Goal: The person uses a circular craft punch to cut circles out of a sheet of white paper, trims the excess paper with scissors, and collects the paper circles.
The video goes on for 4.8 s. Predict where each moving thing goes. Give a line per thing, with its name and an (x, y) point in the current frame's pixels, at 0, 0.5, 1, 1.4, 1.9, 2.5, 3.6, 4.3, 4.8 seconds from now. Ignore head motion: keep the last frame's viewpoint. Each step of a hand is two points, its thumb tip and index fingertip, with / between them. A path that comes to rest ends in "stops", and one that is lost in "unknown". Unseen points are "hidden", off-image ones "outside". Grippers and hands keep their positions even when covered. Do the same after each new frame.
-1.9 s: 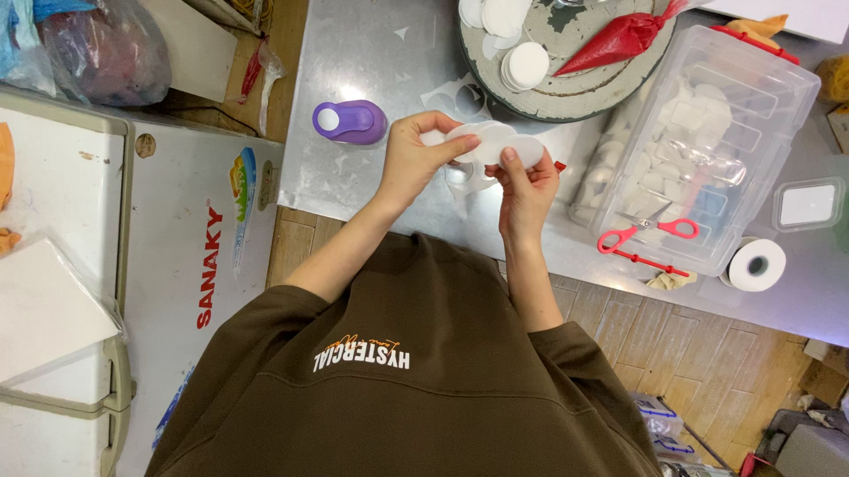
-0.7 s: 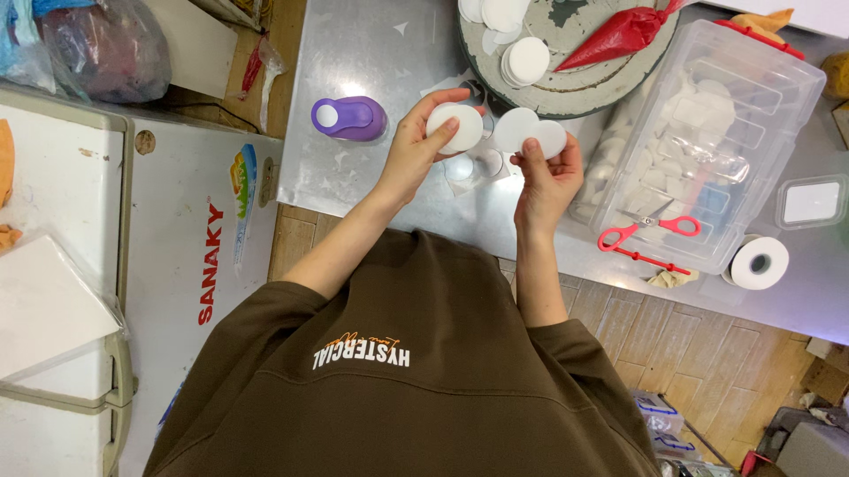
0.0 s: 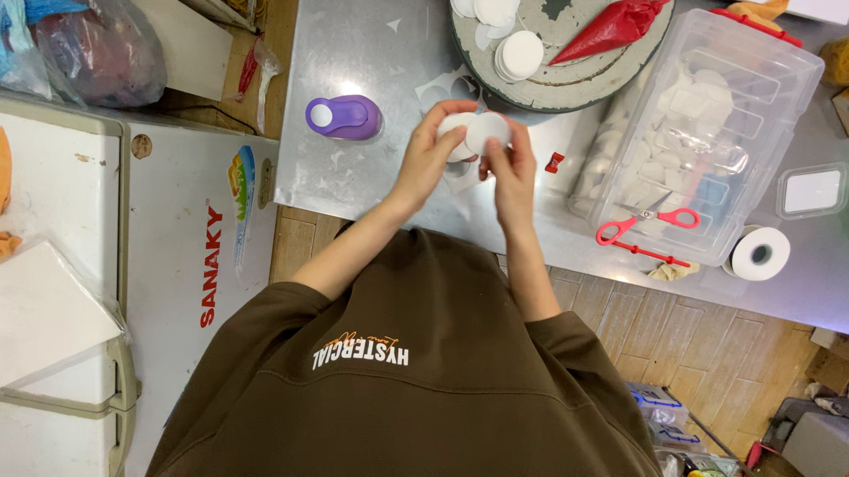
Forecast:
stack of white paper circles: (475, 135) (473, 142) (486, 155) (485, 151) (490, 188) (488, 179) outside outside outside
paper scrap with punched holes: (446, 95) (446, 95) (446, 95) (446, 95) (446, 95) (446, 95) (446, 95) (446, 95) (494, 146)
left hand: (463, 129)/(472, 110) (478, 150)/(481, 107) (472, 157)/(493, 129) (476, 165)/(479, 144) (481, 210)/(485, 182) (481, 202)/(477, 176) (462, 166)/(455, 132) (470, 171)/(464, 141) (481, 176)/(485, 95)
right hand: (490, 139)/(491, 119) (502, 143)/(466, 120) (507, 132)/(485, 106) (521, 149)/(477, 131) (522, 186)/(487, 156) (527, 180)/(477, 157) outside outside (492, 200)/(499, 164)

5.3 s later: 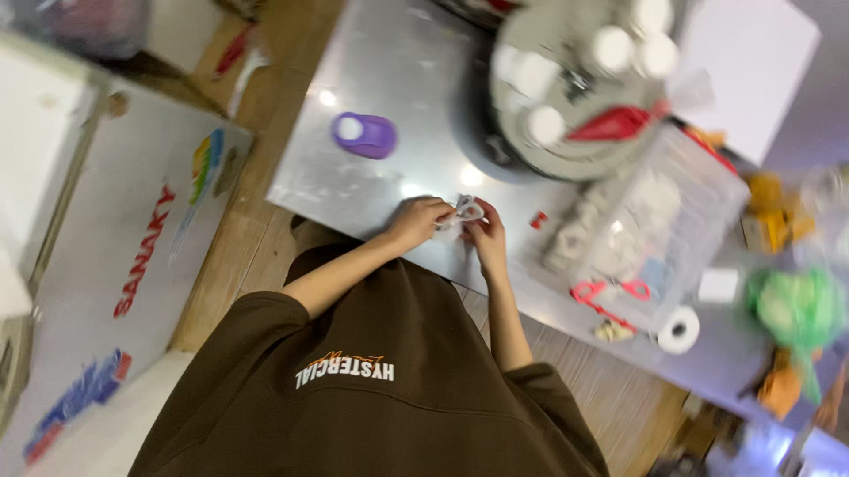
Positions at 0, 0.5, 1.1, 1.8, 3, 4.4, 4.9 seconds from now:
paper scrap with punched holes: (460, 215) (220, 203) outside outside stops
white paper sheet: hidden hidden hidden hidden hidden (14, 287) (4, 270)
left hand: (440, 221)/(452, 211) (210, 209)/(210, 197) outside outside (42, 278)/outside outside outside
right hand: (472, 224)/(476, 202) (218, 199)/(213, 179) outside (19, 262)/(17, 253) (72, 267)/(63, 269) (15, 253)/(33, 262) (43, 250)/(53, 250)

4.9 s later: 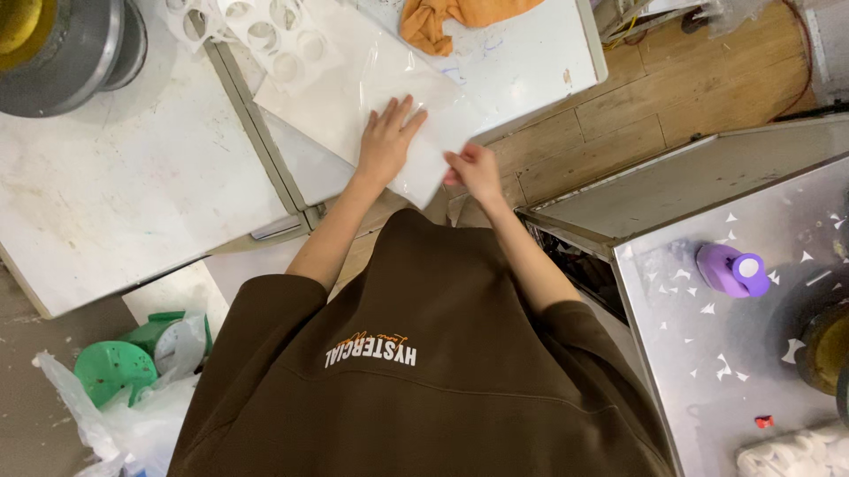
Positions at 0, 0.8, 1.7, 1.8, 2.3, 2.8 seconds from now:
white paper sheet: (405, 146) (739, 227) (841, 405) (820, 377) (833, 388) (733, 358)
left hand: (404, 134)/(422, 113) (527, 175)/(527, 159) (843, 359)/outside (825, 353)/(840, 346) (831, 354)/(844, 333) (835, 260)/(821, 244)
right hand: (446, 153)/(445, 155) (770, 343)/(775, 344) (822, 424)/(839, 416) (801, 402)/(812, 396) (822, 410)/(831, 406) (769, 383)/(763, 379)

